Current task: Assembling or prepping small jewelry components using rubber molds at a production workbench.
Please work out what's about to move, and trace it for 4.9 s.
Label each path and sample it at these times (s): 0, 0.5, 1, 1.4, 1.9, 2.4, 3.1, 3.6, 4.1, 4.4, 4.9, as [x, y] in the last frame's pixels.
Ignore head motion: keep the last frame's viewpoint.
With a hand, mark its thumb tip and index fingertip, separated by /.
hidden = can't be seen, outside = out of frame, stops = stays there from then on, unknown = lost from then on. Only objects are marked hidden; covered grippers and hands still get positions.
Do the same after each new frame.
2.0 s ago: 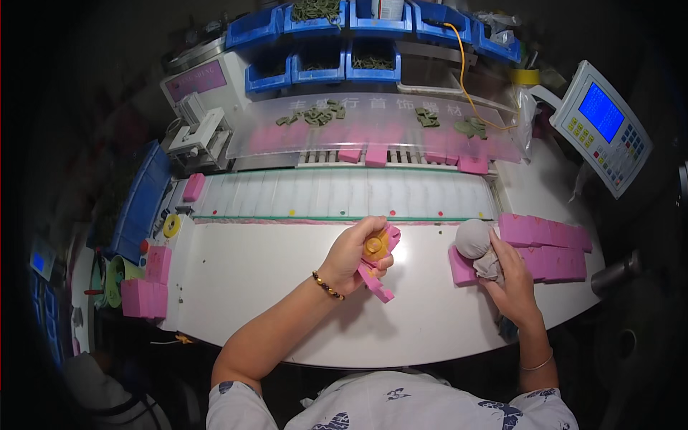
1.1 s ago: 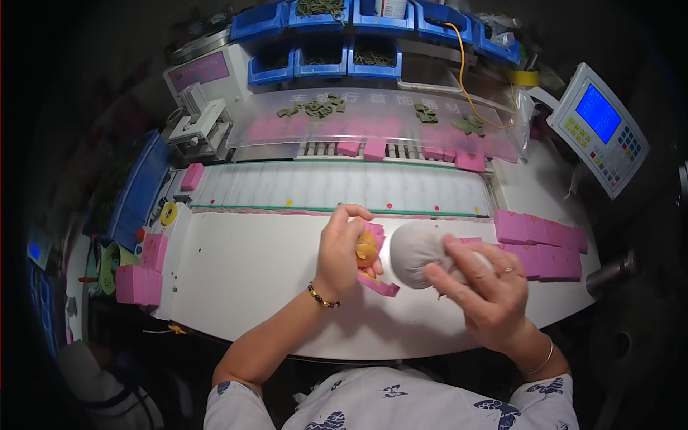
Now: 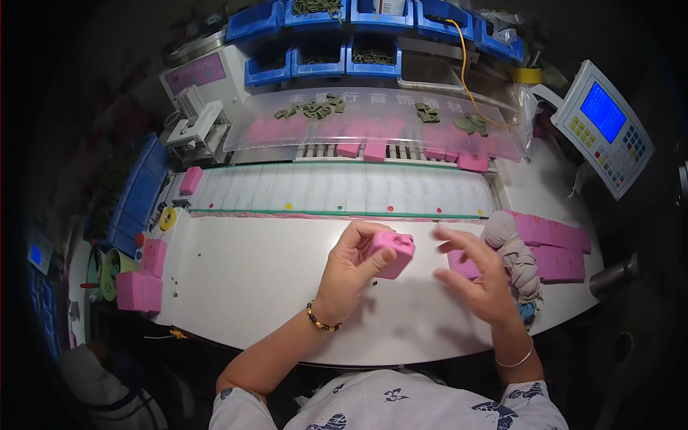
pink rubber mold: [391, 254] [372, 242] [299, 173] [288, 178] stops
pink rubber mold: hidden hidden hidden hidden [425, 179] [401, 275] [366, 270] [374, 282] [373, 285] [376, 284] [368, 290]
green wax ring: hidden hidden hidden hidden hidden hidden [361, 259] [369, 275] [371, 279] [373, 279] [419, 245]
left hand: [385, 250]/[383, 234] [380, 259]/[363, 235] [319, 181]/[297, 162] [401, 142]/[388, 131] [424, 189]/[415, 163] [398, 290]/[411, 233] [353, 227]/[365, 242] [363, 240]/[370, 251] [359, 241]/[364, 242] [358, 246]/[362, 238] [361, 237]/[369, 253]
right hand: [437, 273]/[440, 234] [392, 256]/[394, 239] [408, 260]/[406, 231] [410, 256]/[410, 234] [426, 240]/[436, 211] [409, 289]/[406, 248] [363, 322]/[357, 296] [383, 277]/[385, 265] [385, 281]/[385, 274] [390, 281]/[389, 275] [433, 231]/[428, 227]

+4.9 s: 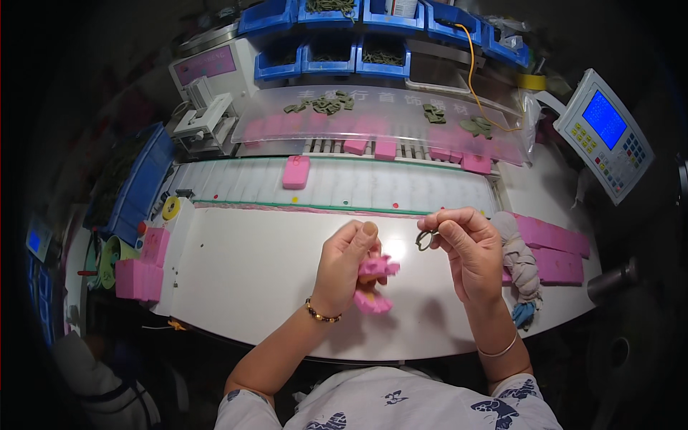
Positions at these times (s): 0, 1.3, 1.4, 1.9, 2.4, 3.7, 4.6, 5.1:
grey cloth powder pouch: [519, 260] [519, 260] [519, 260] [519, 260] [519, 260] [510, 241] [434, 280] [434, 281]
pink rubber mold: [374, 283] [402, 305] [398, 301] [379, 283] [392, 301] [382, 169] [401, 251] [395, 263]
green wax ring: [426, 239] [415, 279] [417, 280] [406, 259] [414, 245] hidden hidden hidden
left hand: [370, 230]/[376, 246] [401, 281]/[409, 273] [401, 279]/[410, 272] [395, 270]/[393, 267] [401, 262]/[405, 260] [391, 124]/[392, 148] [387, 231]/[394, 230] [380, 235]/[390, 233]
right hand: [440, 226]/[435, 221] [420, 278]/[423, 273] [423, 273]/[422, 271] [405, 275]/[409, 259] [418, 247]/[409, 247] [499, 254]/[519, 223] [468, 296]/[450, 277] [448, 302]/[430, 290]

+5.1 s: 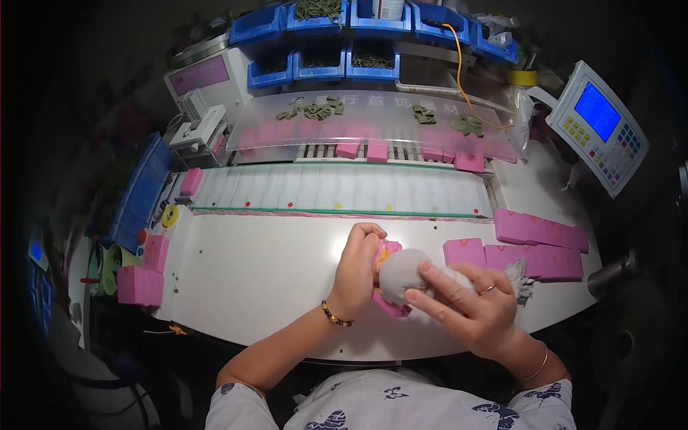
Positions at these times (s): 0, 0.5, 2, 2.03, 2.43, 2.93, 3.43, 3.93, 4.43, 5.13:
grey cloth powder pouch: [419, 279] [424, 277] [491, 265] stops
pink rubber mold: [386, 263] [370, 265] [422, 294] [422, 292] [421, 290] [394, 255] [391, 296] [276, 179] [263, 144] [263, 144]
left hand: [370, 237]/[381, 235] [357, 224]/[361, 225] [403, 293]/[409, 281] [403, 294]/[409, 283] [401, 287]/[408, 274] [378, 254]/[385, 242] [383, 320]/[388, 283] [298, 191]/[280, 179] [284, 109]/[278, 110] [318, 64]/[310, 65]
right hand: [438, 300]/[418, 289] [442, 300]/[418, 289] [419, 300]/[418, 271] [417, 302]/[416, 270] [422, 296]/[420, 268] [410, 260]/[401, 236] [398, 311]/[391, 283] [403, 245]/[403, 210] [408, 234]/[404, 217] [407, 251]/[401, 233]

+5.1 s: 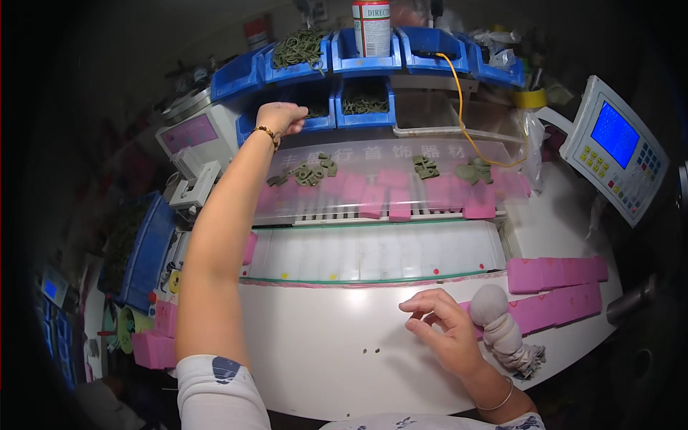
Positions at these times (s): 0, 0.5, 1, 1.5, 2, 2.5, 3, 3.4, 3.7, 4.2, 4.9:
pink rubber mold: hidden hidden hidden hidden [404, 315] [386, 360] [355, 349] [368, 353] [372, 353] [367, 390] [357, 378]
green wax ring with ornament: hidden hidden hidden hidden hidden hidden [350, 328] [364, 344] [369, 347] [389, 344] [368, 331]
left hand: [307, 111]/[300, 112] [353, 179]/[356, 173] [417, 196]/[404, 180] [420, 202]/[402, 179] [399, 339]/[400, 271] [382, 375]/[394, 318] [329, 308]/[366, 310] [357, 311]/[369, 331] [357, 312]/[371, 316] [386, 356]/[394, 355] [368, 342]/[374, 340]
right hand: [410, 327]/[404, 309] [414, 319]/[410, 305] [408, 321]/[402, 309] [404, 326]/[397, 313] [415, 308]/[403, 287] [396, 377]/[387, 346] [355, 398]/[353, 382] [380, 360]/[384, 335] [377, 360]/[377, 345] [405, 371]/[395, 371] [406, 346]/[404, 340]

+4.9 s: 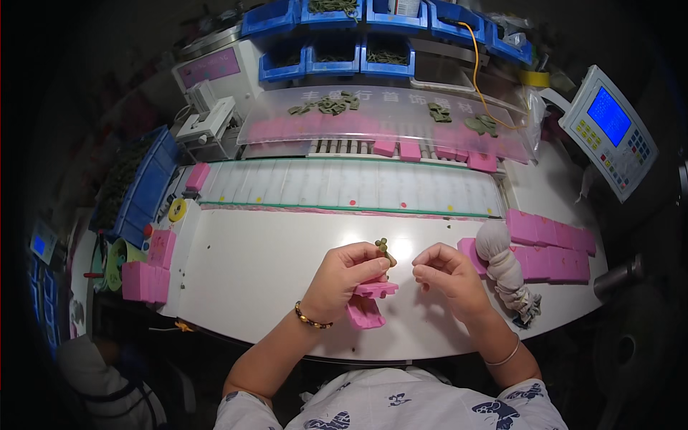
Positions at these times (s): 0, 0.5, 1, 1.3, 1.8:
pink rubber mold: [369, 303] [376, 315] [379, 305] [377, 309] [381, 304]
green wax ring with ornament: [384, 250] [402, 267] [404, 253] [405, 258] [413, 256]
left hand: [383, 262]/[388, 261] [399, 277]/[400, 279] [400, 269]/[398, 270] [402, 272]/[400, 277] [407, 269]/[402, 275]
right hand: [418, 271]/[416, 266] [409, 263]/[397, 260] [422, 247]/[403, 242] [422, 250]/[399, 246] [431, 250]/[410, 242]

